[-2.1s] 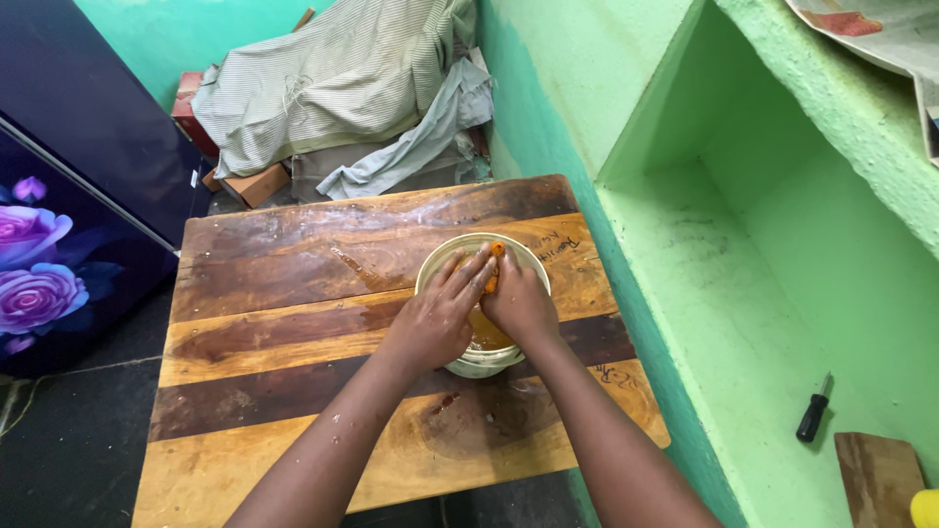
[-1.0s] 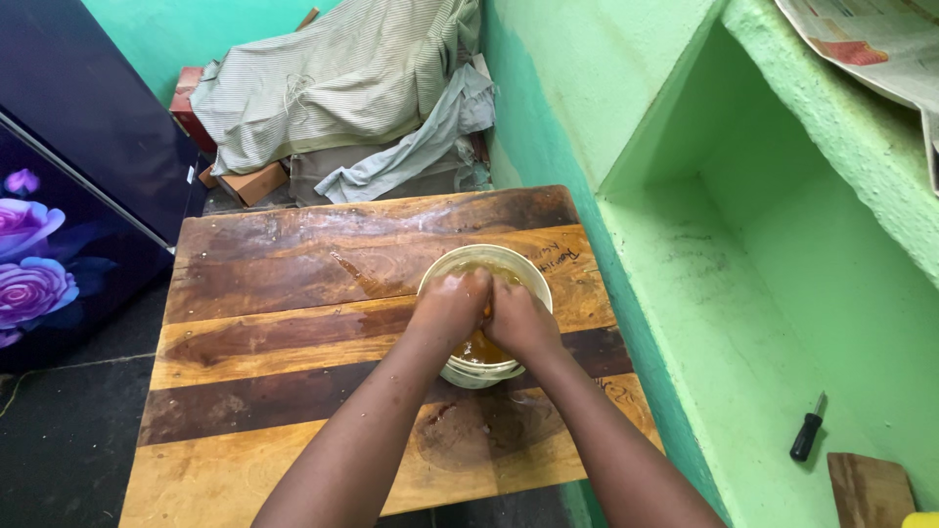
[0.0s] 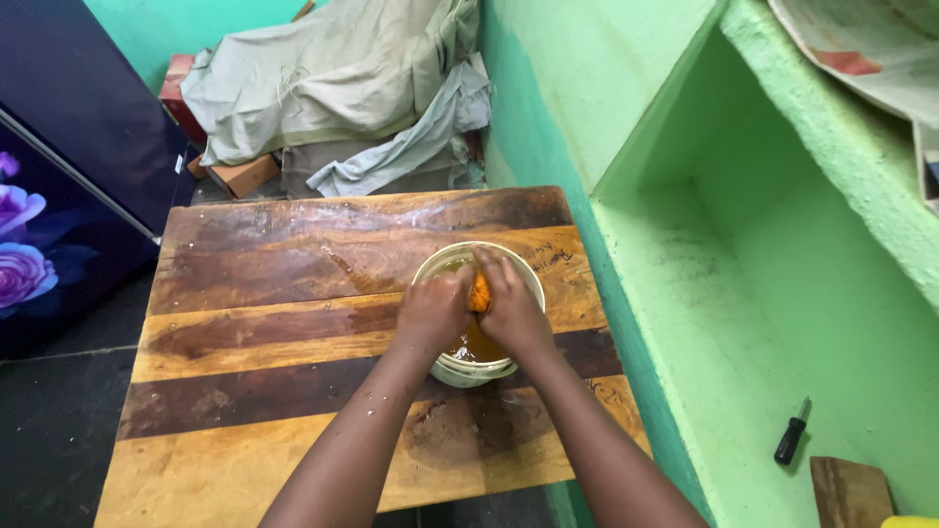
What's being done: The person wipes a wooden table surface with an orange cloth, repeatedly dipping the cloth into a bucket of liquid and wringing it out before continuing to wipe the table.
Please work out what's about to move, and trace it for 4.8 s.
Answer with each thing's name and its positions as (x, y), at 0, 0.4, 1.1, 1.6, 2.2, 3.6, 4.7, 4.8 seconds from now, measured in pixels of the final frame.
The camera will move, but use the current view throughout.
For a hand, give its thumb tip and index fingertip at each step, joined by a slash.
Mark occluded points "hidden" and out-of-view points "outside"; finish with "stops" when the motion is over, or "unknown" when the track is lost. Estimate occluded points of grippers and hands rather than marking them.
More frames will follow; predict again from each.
orange cloth: (480, 293) (483, 289) (479, 288) (479, 300) (479, 302) (484, 285) (474, 312) (472, 310)
left hand: (456, 301)/(463, 285) (469, 298)/(476, 273) (464, 289)/(470, 266) (466, 303)/(470, 290) (464, 299)/(462, 297) (465, 313)/(510, 277) (456, 337)/(455, 315) (461, 335)/(457, 319)
right hand: (486, 309)/(475, 249) (478, 301)/(475, 264) (487, 302)/(478, 259) (486, 314)/(478, 284) (486, 318)/(485, 298) (474, 319)/(474, 301) (476, 331)/(477, 301) (475, 331)/(476, 302)

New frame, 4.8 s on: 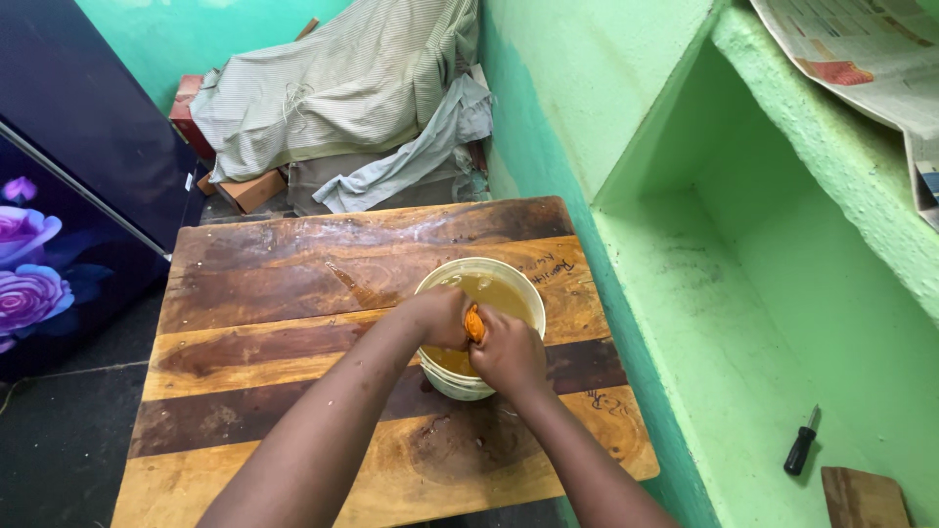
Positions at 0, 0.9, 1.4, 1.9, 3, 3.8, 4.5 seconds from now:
orange cloth: (474, 324) (477, 316) (478, 317) (466, 317) (191, 231) (142, 209) (136, 194)
white plastic bucket: (480, 327) (480, 327) (480, 327) (461, 327) (204, 246) (170, 225) (179, 213)
left hand: (463, 349)/(459, 332) (466, 324)/(462, 307) (467, 317)/(462, 309) (447, 315)/(445, 313) (204, 243)/(187, 224) (159, 215)/(135, 209) (306, 344)/(273, 318)
right hand: (476, 345)/(477, 316) (480, 329)/(490, 291) (479, 330)/(489, 319) (465, 321)/(473, 308) (192, 246)/(207, 221) (162, 226)/(164, 201) (166, 215)/(168, 190)

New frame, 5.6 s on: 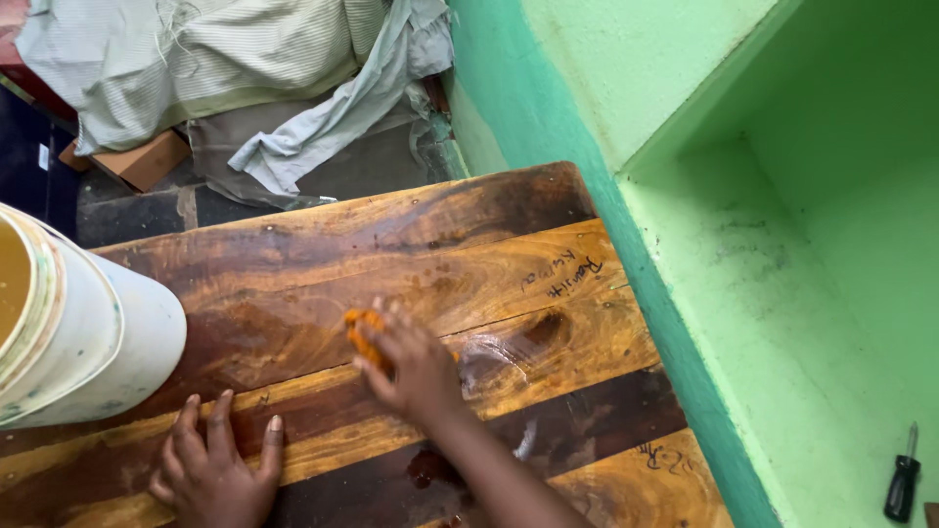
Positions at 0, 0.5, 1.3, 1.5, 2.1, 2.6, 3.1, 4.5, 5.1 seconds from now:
orange cloth: (370, 337) (422, 219) (309, 287) (435, 347) (460, 307) (509, 231) (547, 359) (377, 450) (285, 427)
left hand: (272, 424)/(223, 391) (267, 420)/(217, 386) (258, 431)/(224, 393) (251, 432)/(219, 394) (253, 439)/(220, 398) (246, 431)/(209, 394) (249, 435)/(211, 398) (241, 432)/(211, 407) (240, 432)/(205, 408)
right hand: (367, 358)/(370, 325) (409, 230)/(421, 211) (326, 328)/(313, 301) (441, 372)/(434, 345) (462, 338)/(461, 329) (494, 250)/(500, 225) (550, 387)/(546, 354) (399, 466)/(365, 459) (294, 465)/(278, 432)

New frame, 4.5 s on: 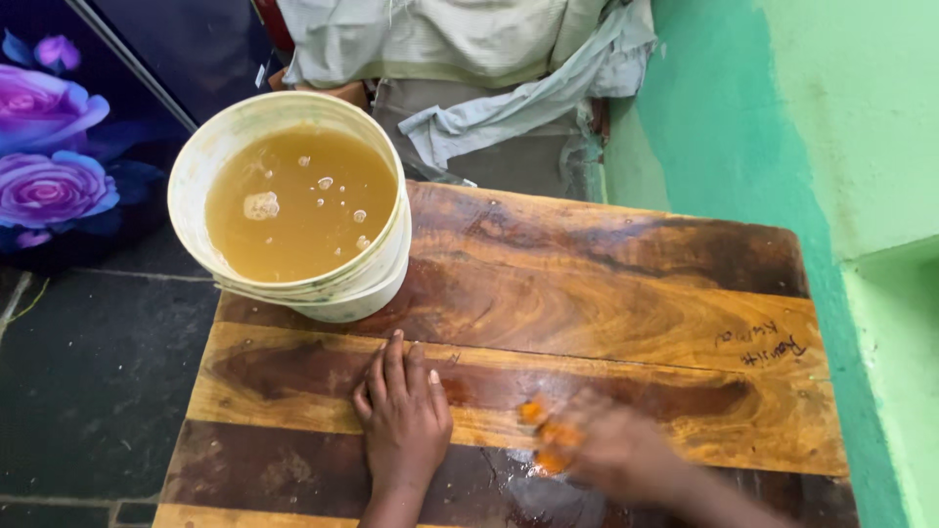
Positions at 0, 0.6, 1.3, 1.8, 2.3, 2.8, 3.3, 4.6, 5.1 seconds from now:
orange cloth: (550, 436) (478, 385) (776, 378) outside outside outside (851, 474) (512, 436) (512, 436)
left hand: (434, 373)/(414, 341) (433, 372)/(412, 340) (418, 365)/(399, 336) (417, 359)/(397, 333) (424, 349)/(403, 328) (415, 346)/(397, 327) (416, 352)/(395, 324) (427, 367)/(411, 336) (489, 413)/(488, 364)
right hand: (567, 460)/(541, 440) (475, 421)/(470, 385) (745, 365)/(774, 345) outside outside outside (815, 472)/(832, 449) (626, 419)/(652, 382) (616, 417)/(640, 380)

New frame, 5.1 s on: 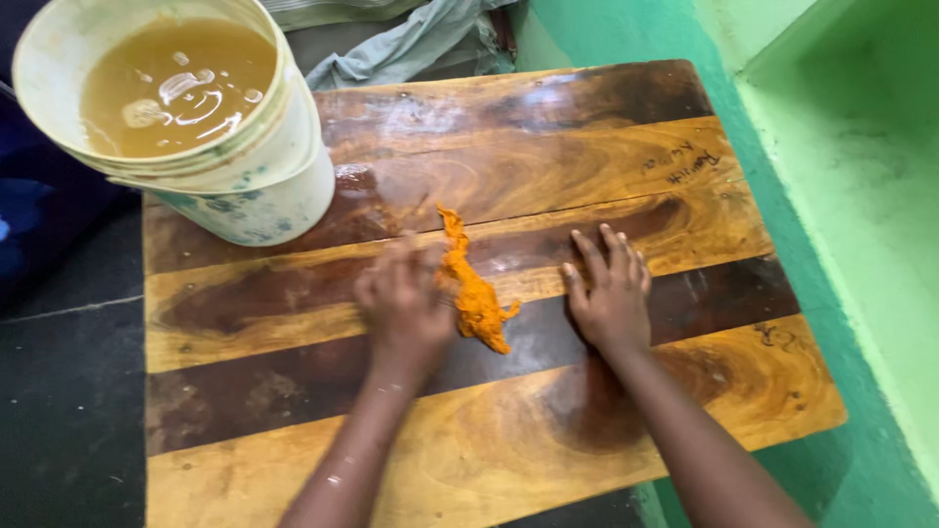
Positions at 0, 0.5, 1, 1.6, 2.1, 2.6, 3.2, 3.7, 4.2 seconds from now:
orange cloth: (472, 293) (400, 271) (387, 152) (222, 315) (428, 327) (151, 378) (234, 452) (543, 347) (381, 317)
left hand: (448, 286)/(436, 243) (429, 304)/(418, 265) (404, 159)/(385, 140) (245, 317)/(195, 284) (454, 376)/(448, 364) (186, 364)/(127, 341) (279, 462)/(259, 430) (584, 400)/(563, 364) (409, 314)/(364, 284)
right hand: (562, 267)/(576, 231) (558, 263)/(569, 227) (556, 262)/(570, 226) (556, 263)/(569, 225) (557, 260)/(569, 223) (551, 257)/(564, 219) (546, 257)/(561, 218) stops

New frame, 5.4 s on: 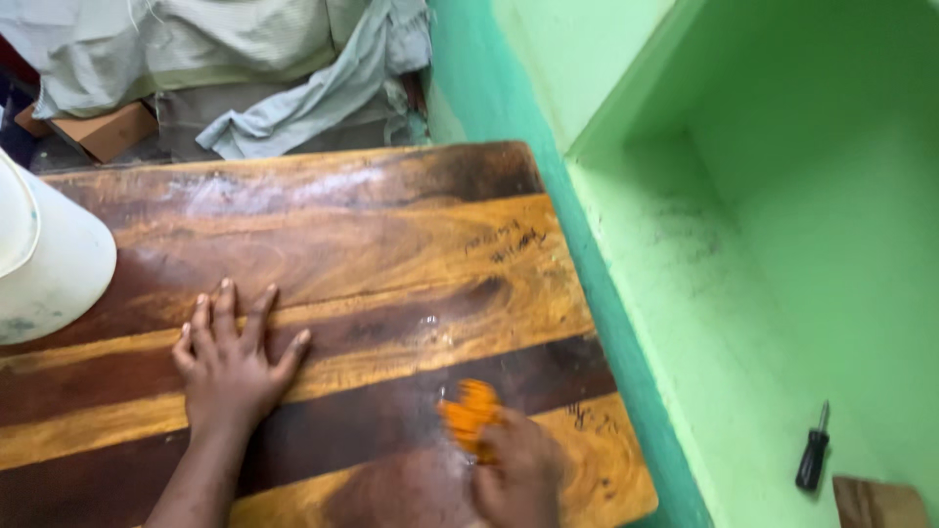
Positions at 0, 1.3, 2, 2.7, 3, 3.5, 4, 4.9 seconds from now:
orange cloth: (471, 418) (558, 300) (548, 205) (496, 296) (500, 299) (521, 169) (512, 236) (435, 247)
left hand: (306, 329)/(271, 278) (302, 320)/(265, 269) (301, 322)/(263, 271) (275, 237)/(243, 210) (292, 226)/(253, 200) (300, 228)/(259, 196) (300, 228)/(257, 192) (297, 224)/(252, 191)
right hand: (487, 459)/(482, 423) (550, 287)/(560, 288) (532, 194)/(541, 192) (487, 301)/(498, 299) (497, 282)/(509, 285) (506, 140)/(516, 147) (485, 234)/(495, 232) (388, 274)/(396, 263)

